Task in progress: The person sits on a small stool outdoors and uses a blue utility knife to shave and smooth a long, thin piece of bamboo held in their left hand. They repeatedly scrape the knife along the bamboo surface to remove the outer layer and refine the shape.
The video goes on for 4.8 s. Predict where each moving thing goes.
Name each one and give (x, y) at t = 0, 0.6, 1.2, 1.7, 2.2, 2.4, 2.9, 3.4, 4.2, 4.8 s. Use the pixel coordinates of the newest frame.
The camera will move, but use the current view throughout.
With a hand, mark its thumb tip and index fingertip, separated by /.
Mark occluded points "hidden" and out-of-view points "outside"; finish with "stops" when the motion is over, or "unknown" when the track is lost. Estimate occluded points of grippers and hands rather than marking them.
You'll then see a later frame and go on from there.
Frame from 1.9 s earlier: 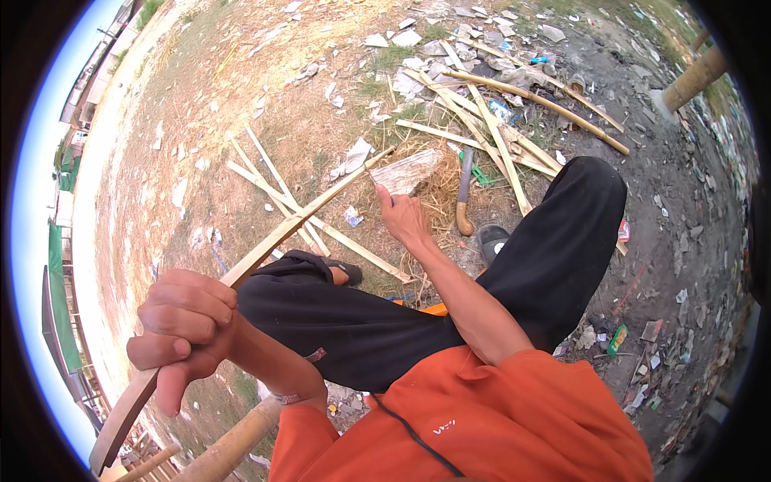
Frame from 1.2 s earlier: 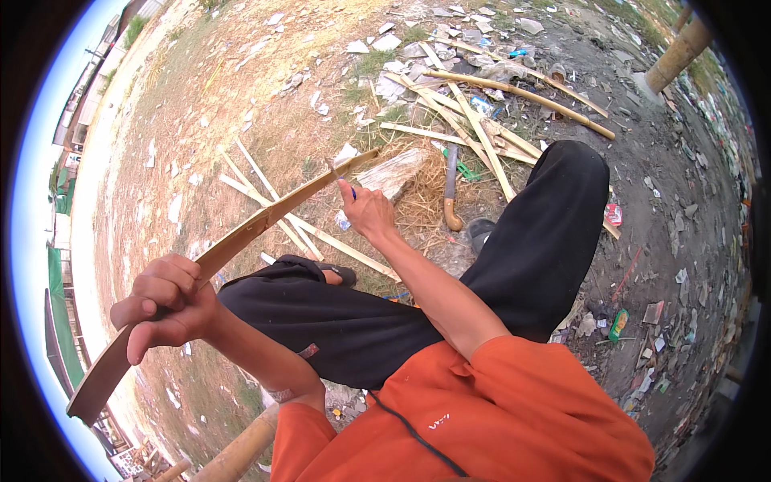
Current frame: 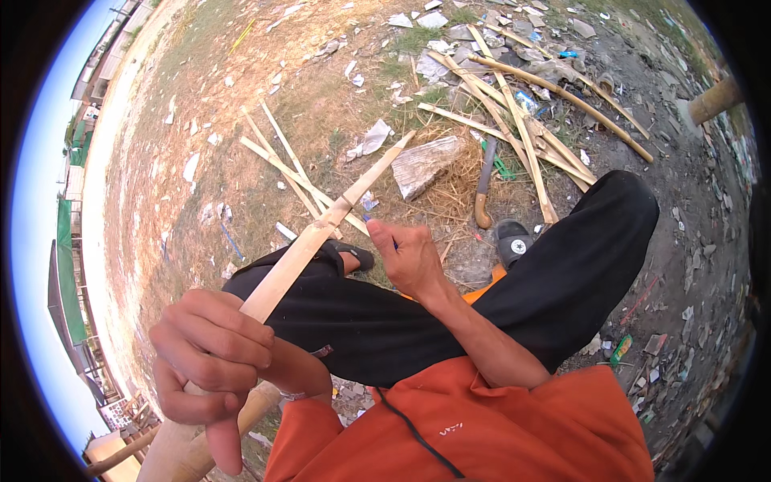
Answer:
long split bamboo strip: (301, 251) (310, 240) (312, 236) (297, 229) (287, 234) (288, 244) (289, 259) (296, 255) (287, 257) (302, 233)
blue utility knife: (369, 219) (378, 192) (393, 170) (397, 166) (420, 120) (354, 187) (383, 205) (364, 218) (383, 212) (366, 209)
left hand: (240, 468)/(227, 401) (227, 464)/(224, 395) (214, 455)/(210, 384) (183, 439)/(190, 367) (185, 439)/(188, 365) (200, 450)/(197, 378) (215, 454)/(212, 386) (206, 455)/(213, 385) (194, 444)/(205, 375) (217, 450)/(212, 384)
right hand: (376, 220)/(388, 241) (385, 196)/(396, 223) (397, 173)/(403, 199) (402, 169)/(408, 189) (420, 130)/(420, 167) (367, 190)/(383, 227) (382, 215)/(392, 239) (366, 224)/(375, 241) (392, 218)/(401, 245) (374, 210)/(383, 231)

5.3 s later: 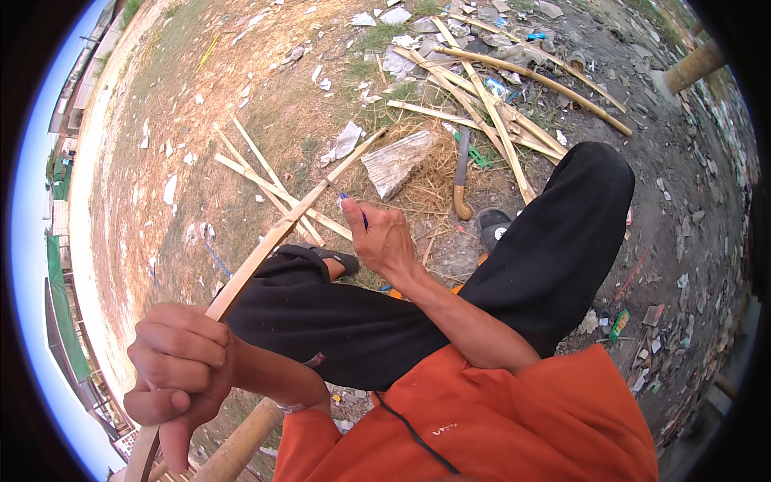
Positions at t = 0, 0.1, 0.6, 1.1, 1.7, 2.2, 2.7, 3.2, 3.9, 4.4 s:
long split bamboo strip: (263, 252) (274, 262) (250, 259) (242, 260) (180, 312) (184, 307) (261, 251) (240, 243) (242, 254) (238, 249)
blue utility knife: (345, 196) (347, 204) (340, 189) (351, 182) (376, 171) (380, 171) (380, 163) (411, 126) (322, 208) (315, 204)
left hand: (199, 473)/(188, 402) (206, 477)/(193, 405) (188, 466)/(176, 394) (166, 454)/(169, 387) (189, 462)/(183, 391) (193, 463)/(192, 391) (184, 465)/(179, 395) (121, 416)/(128, 355) (130, 427)/(141, 367) (120, 413)/(135, 355)
right hand: (349, 205)/(363, 225) (353, 199)/(367, 219) (347, 196)/(360, 219) (353, 189)/(366, 209) (376, 174)/(387, 195) (380, 173)/(390, 192) (379, 168)/(393, 181) (413, 129)/(422, 158) (325, 215)/(345, 235) (318, 208)/(339, 228)

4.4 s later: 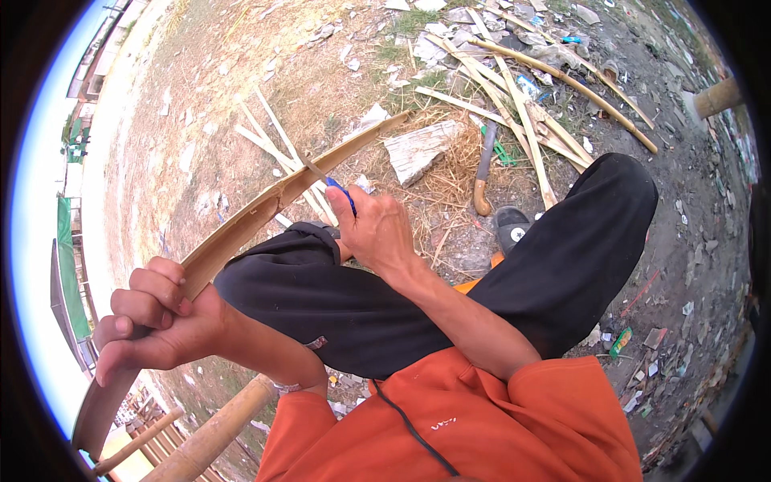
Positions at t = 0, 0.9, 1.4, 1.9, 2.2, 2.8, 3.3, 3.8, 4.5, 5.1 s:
long split bamboo strip: (247, 223) (228, 217) (241, 227) (247, 215) (239, 211) (235, 228) (248, 233) (232, 239) (231, 271) (261, 259)
blue utility knife: (333, 183) (335, 159) (407, 148) (373, 155) (384, 134) (466, 77) (439, 139) (309, 187) (402, 172) (332, 211)
left hand: (110, 385)/(130, 327) (82, 342)/(119, 301) (93, 355)/(124, 309) (83, 353)/(119, 316) (77, 339)/(118, 308) (90, 345)/(123, 313) (110, 376)/(138, 341) (96, 361)/(130, 328) (117, 383)/(151, 347) (175, 446)/(175, 377)
right hand: (335, 187)/(355, 210) (340, 177)/(356, 197) (407, 154)/(414, 175) (372, 153)/(382, 174) (380, 137)/(396, 148) (467, 80)/(463, 104) (425, 138)/(438, 151) (318, 191)/(337, 216) (395, 173)/(406, 192) (335, 222)/(363, 237)

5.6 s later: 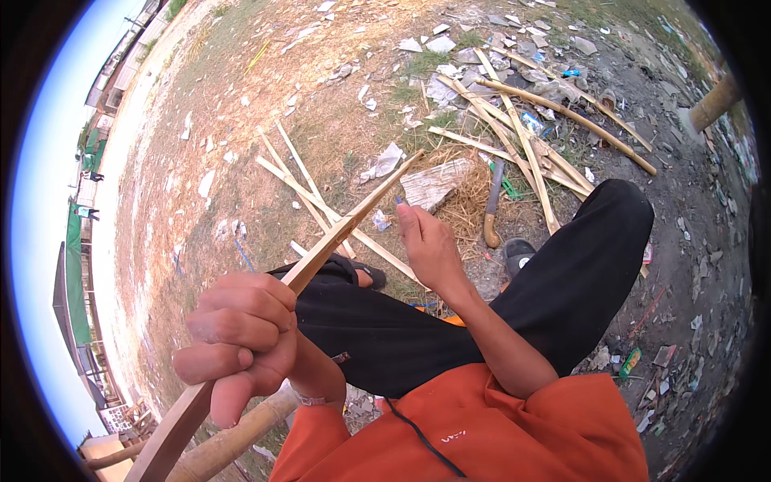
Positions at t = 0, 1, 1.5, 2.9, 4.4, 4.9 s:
blue utility knife: (400, 201) (375, 224) (404, 203) (420, 179) (392, 217) (391, 201)
left hand: (225, 430)/(240, 358) (210, 441)/(236, 368) (212, 437)/(228, 361) (204, 427)/(216, 353) (231, 446)/(233, 365) (209, 430)/(221, 354)
right hand: (406, 217)/(409, 238) (382, 233)/(395, 248) (398, 214)/(410, 231) (421, 181)/(430, 195) (393, 220)/(408, 237) (394, 206)/(404, 222)

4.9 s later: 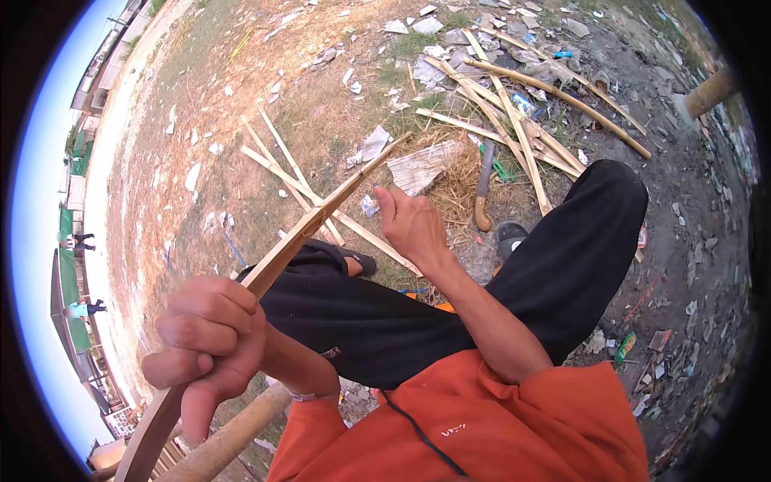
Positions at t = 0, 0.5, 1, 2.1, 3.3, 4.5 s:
long split bamboo strip: (289, 247) (295, 246) (275, 250) (213, 363) (281, 248) (250, 260)
blue utility knife: (378, 188) (384, 185) (393, 173) hidden (382, 189) (393, 166)
left hand: (199, 442)/(204, 364) (219, 448)/(212, 365) (218, 448)/(216, 364) (275, 417)/(282, 283) (204, 447)/(205, 357) (180, 417)/(189, 344)
right hand: (381, 194)/(392, 209) (389, 186)/(400, 206) (402, 174)/(412, 189) (427, 168)/(426, 198) (383, 191)/(392, 208) (394, 166)/(402, 176)

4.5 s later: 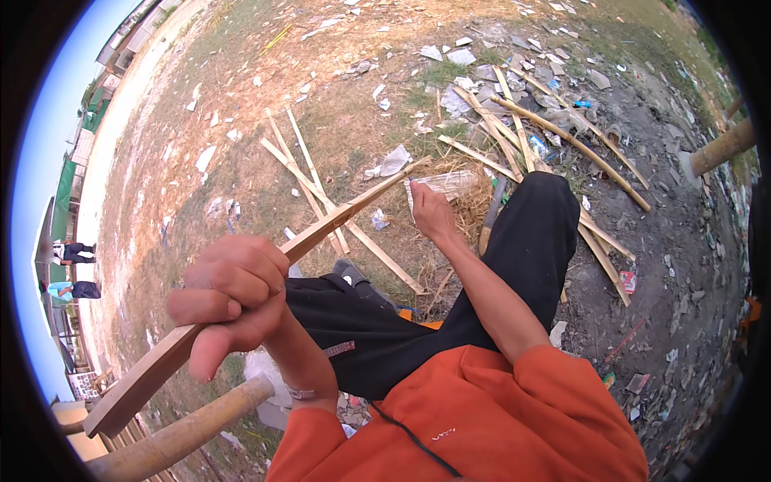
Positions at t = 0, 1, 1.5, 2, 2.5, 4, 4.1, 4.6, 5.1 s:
long split bamboo strip: (313, 235) (205, 328) (283, 252) (299, 250) (298, 257) (308, 251) (307, 250) (308, 253) (296, 254)
blue utility knife: (413, 183) (386, 199) (399, 202) (387, 213) (394, 214) (388, 216) (394, 209) (396, 209) (403, 191)
left hand: (200, 384)/(226, 307) (234, 359)/(249, 298) (207, 381)/(228, 305) (215, 391)/(236, 308) (229, 397)/(240, 314) (223, 392)/(250, 321) (217, 380)/(244, 316) (216, 361)/(241, 314) (201, 339)/(229, 308)
right hand: (416, 184)/(420, 194) (395, 200)/(407, 223) (404, 209)/(407, 226) (395, 216)/(404, 236) (400, 217)/(409, 234) (396, 221)/(403, 239) (394, 213)/(401, 230) (403, 210)/(407, 227) (412, 194)/(422, 209)

